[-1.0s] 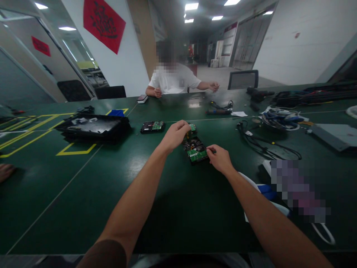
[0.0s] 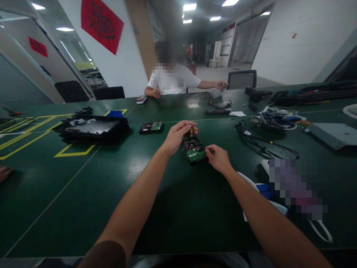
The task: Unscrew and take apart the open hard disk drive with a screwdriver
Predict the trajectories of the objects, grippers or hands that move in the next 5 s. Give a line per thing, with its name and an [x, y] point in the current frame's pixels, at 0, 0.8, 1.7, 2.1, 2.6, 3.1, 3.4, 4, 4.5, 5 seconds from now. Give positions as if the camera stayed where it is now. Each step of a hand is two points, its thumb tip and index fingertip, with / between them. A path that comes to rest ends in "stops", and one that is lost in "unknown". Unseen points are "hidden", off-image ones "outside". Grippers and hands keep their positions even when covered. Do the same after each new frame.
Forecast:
left hand: [191, 125]/[195, 126] [195, 126]/[191, 130] [194, 129]/[192, 130] [193, 127]/[194, 130] [188, 125]/[189, 127] [192, 128]/[193, 130] [187, 126]/[188, 128] stops

